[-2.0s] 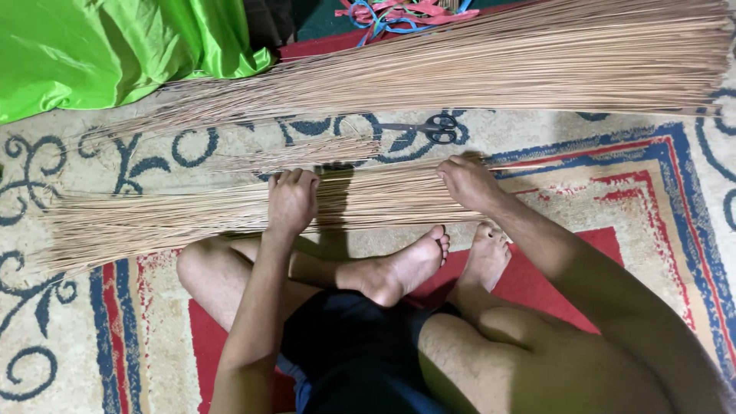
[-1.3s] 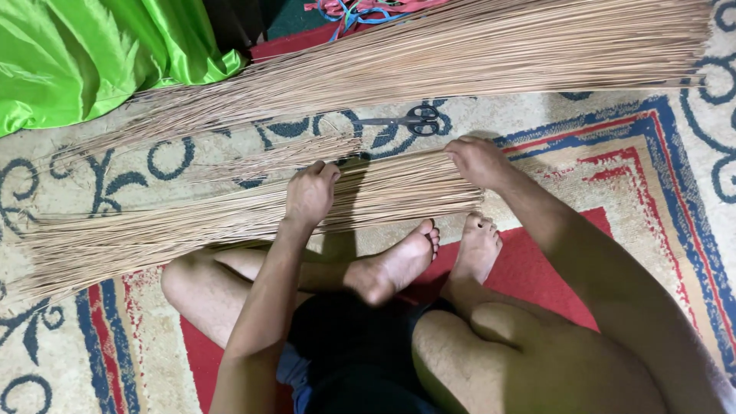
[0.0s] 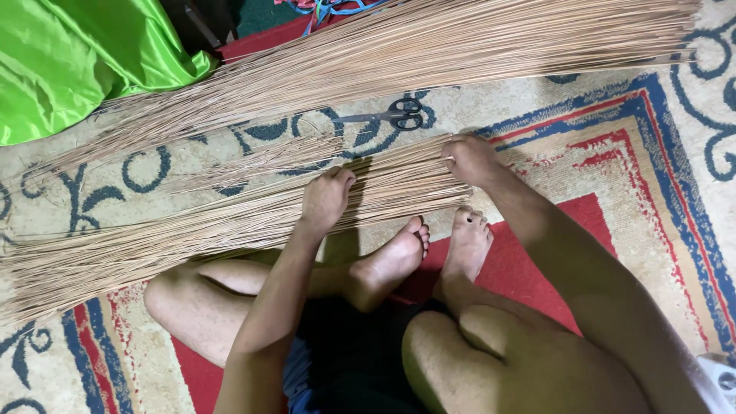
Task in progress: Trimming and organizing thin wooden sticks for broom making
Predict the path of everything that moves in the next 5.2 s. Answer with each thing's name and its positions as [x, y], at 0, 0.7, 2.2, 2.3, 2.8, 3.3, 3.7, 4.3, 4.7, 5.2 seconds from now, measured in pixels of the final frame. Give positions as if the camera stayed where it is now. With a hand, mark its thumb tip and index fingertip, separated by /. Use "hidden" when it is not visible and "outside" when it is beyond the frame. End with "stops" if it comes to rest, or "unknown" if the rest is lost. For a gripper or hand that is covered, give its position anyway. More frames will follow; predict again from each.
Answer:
pair of thin wooden sticks: [368, 168] [357, 158] [354, 157] [354, 158] [354, 157] [324, 175] [340, 176] [344, 168] [371, 176] [382, 169]
left hand: [352, 181]/[351, 183] [335, 170]/[334, 170] [334, 172]/[335, 175] [336, 173]/[338, 176] [335, 169]/[340, 172] [362, 183]/[368, 189] [325, 189]/[332, 189] [314, 186]/[323, 184] [356, 188]/[363, 187] [334, 194]/[345, 188]
right hand: [448, 161]/[444, 159] [443, 139]/[447, 127] [446, 124]/[456, 102] [448, 124]/[461, 102] [448, 127]/[459, 105] [390, 183]/[388, 182] [417, 171]/[415, 170] [424, 161]/[420, 158] [384, 181]/[382, 182] [404, 173]/[400, 171]

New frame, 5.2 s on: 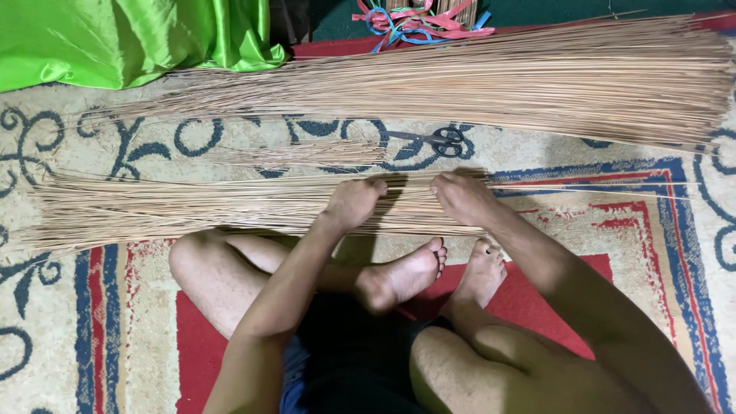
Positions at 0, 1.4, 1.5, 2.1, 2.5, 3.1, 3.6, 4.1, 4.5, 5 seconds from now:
black-handled scissors: [434, 139] [434, 139] [434, 139] [434, 139] [429, 141] [434, 126] [382, 130] [369, 132] [374, 135] [376, 149]
pair of thin wooden sticks: [420, 187] [471, 204] [471, 203] [485, 200] [490, 195] [479, 192] [469, 197] [465, 200] [466, 202] [480, 202]
left hand: [370, 200]/[380, 197] [389, 197]/[392, 196] [395, 195]/[396, 186] [350, 173]/[353, 161] [350, 172]/[355, 163] [361, 165]/[358, 156] [361, 163]/[359, 157] [360, 161]/[359, 154] [362, 163]/[360, 156] [367, 172]/[365, 167]
right hand: [439, 195]/[435, 193] [414, 197]/[413, 201] [415, 192]/[414, 196] [413, 184]/[416, 194] [444, 152]/[449, 140] [448, 135]/[454, 121] [395, 141]/[406, 130] [379, 145]/[391, 123] [381, 150]/[396, 126] [384, 157]/[392, 134]

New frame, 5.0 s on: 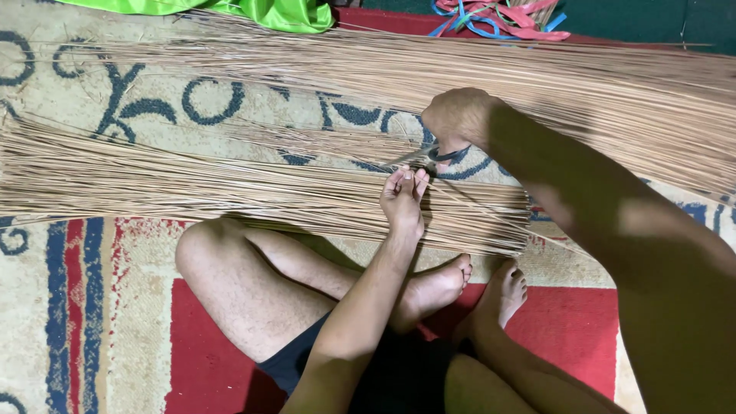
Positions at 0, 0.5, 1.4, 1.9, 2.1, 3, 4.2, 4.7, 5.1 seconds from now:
black-handled scissors: [428, 155] [472, 135] [469, 152] stops
pair of thin wooden sticks: [529, 232] [539, 229] [586, 226] [532, 238] [501, 234] hidden hidden hidden hidden
left hand: [406, 175]/[405, 169] [395, 174]/[394, 168] [303, 162]/[265, 170] [359, 210]/[363, 206] [321, 205]/[320, 200] [317, 210]/[324, 204] [359, 210]/[368, 207] stops
right hand: [439, 168]/[451, 143] [490, 155]/[491, 142] [441, 193]/[431, 191] [398, 219]/[392, 214] [435, 221]/[430, 213] [452, 226]/[454, 225] [458, 220]/[459, 218] stops

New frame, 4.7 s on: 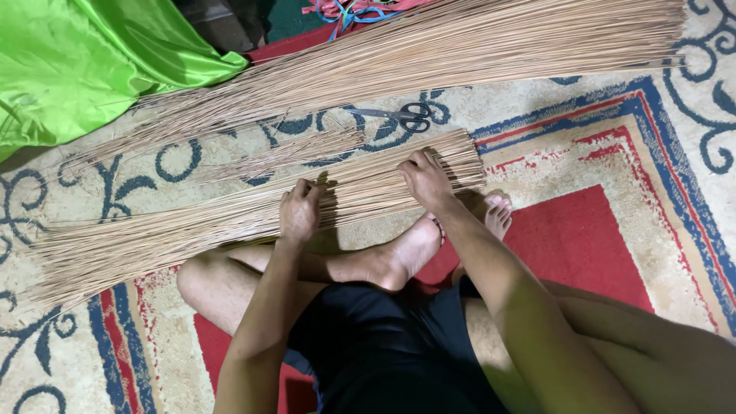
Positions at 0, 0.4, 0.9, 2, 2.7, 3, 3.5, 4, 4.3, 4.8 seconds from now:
pair of thin wooden sticks: hidden hidden hidden hidden hidden hidden hidden [339, 108] [350, 127] [354, 153]
left hand: [316, 196]/[323, 193] [319, 196]/[325, 193] [321, 196]/[324, 191] [280, 134]/[271, 129] [298, 142]/[297, 140] [308, 133]/[307, 126] [311, 122]/[308, 122] [311, 120]/[314, 119] [320, 140]/[323, 138] [311, 173]/[314, 171]
right hand: [403, 171]/[402, 170] [401, 172]/[403, 173] [404, 173]/[404, 170] [368, 156]/[374, 137] [375, 160]/[381, 141] [371, 146]/[374, 137] [366, 140]/[365, 131] [347, 134]/[344, 122] [361, 131]/[362, 122] [380, 150]/[383, 149]

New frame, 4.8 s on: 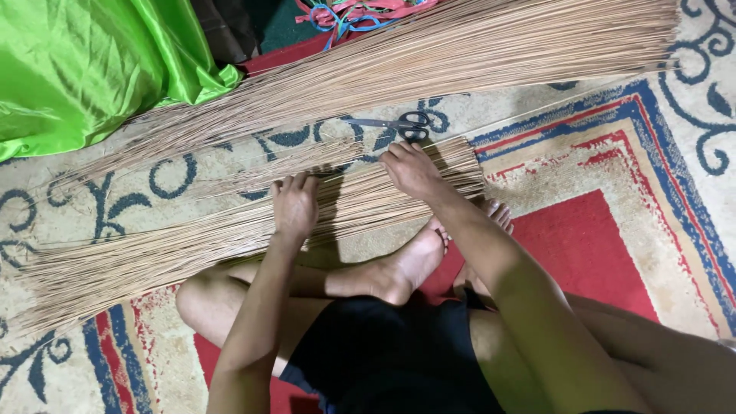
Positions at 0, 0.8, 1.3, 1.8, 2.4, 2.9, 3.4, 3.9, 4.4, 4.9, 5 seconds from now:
pair of thin wooden sticks: [357, 168] [352, 177] [352, 177] [358, 179] [398, 167] [402, 171] [383, 161] [370, 158] [372, 159] [367, 166] [366, 167]
left hand: [313, 189]/[317, 186] [318, 192]/[319, 191] [308, 194]/[307, 195] [344, 197]/[338, 192] [383, 178]/[383, 180] [393, 182]/[389, 184] [367, 169]/[366, 170] [349, 167]/[353, 166] [351, 170]/[353, 173] [347, 174]/[348, 183] [346, 176]/[347, 184]
right hand: [383, 164]/[386, 163] [389, 174]/[391, 170] [403, 173]/[403, 167] [384, 177]/[387, 174] [457, 159]/[455, 156] [467, 171]/[465, 163] [473, 147]/[472, 131] [447, 123]/[453, 113] [455, 124]/[462, 113] [456, 127]/[464, 117] [455, 129]/[462, 119]

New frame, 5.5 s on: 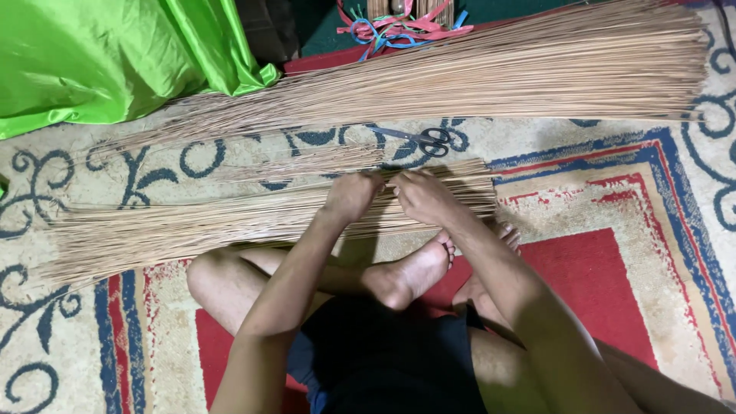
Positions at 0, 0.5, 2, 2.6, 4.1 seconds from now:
pair of thin wooden sticks: [384, 182] [383, 176] [393, 176] [431, 185] [508, 187]
left hand: [376, 193]/[374, 196] [340, 192]/[343, 191] [341, 190]/[346, 189] [374, 193]/[378, 190] [359, 175]/[359, 162]
right hand: [403, 194]/[392, 186] [434, 181]/[428, 178] [442, 182]/[437, 180] [408, 190]/[398, 184] [382, 179]/[380, 186]

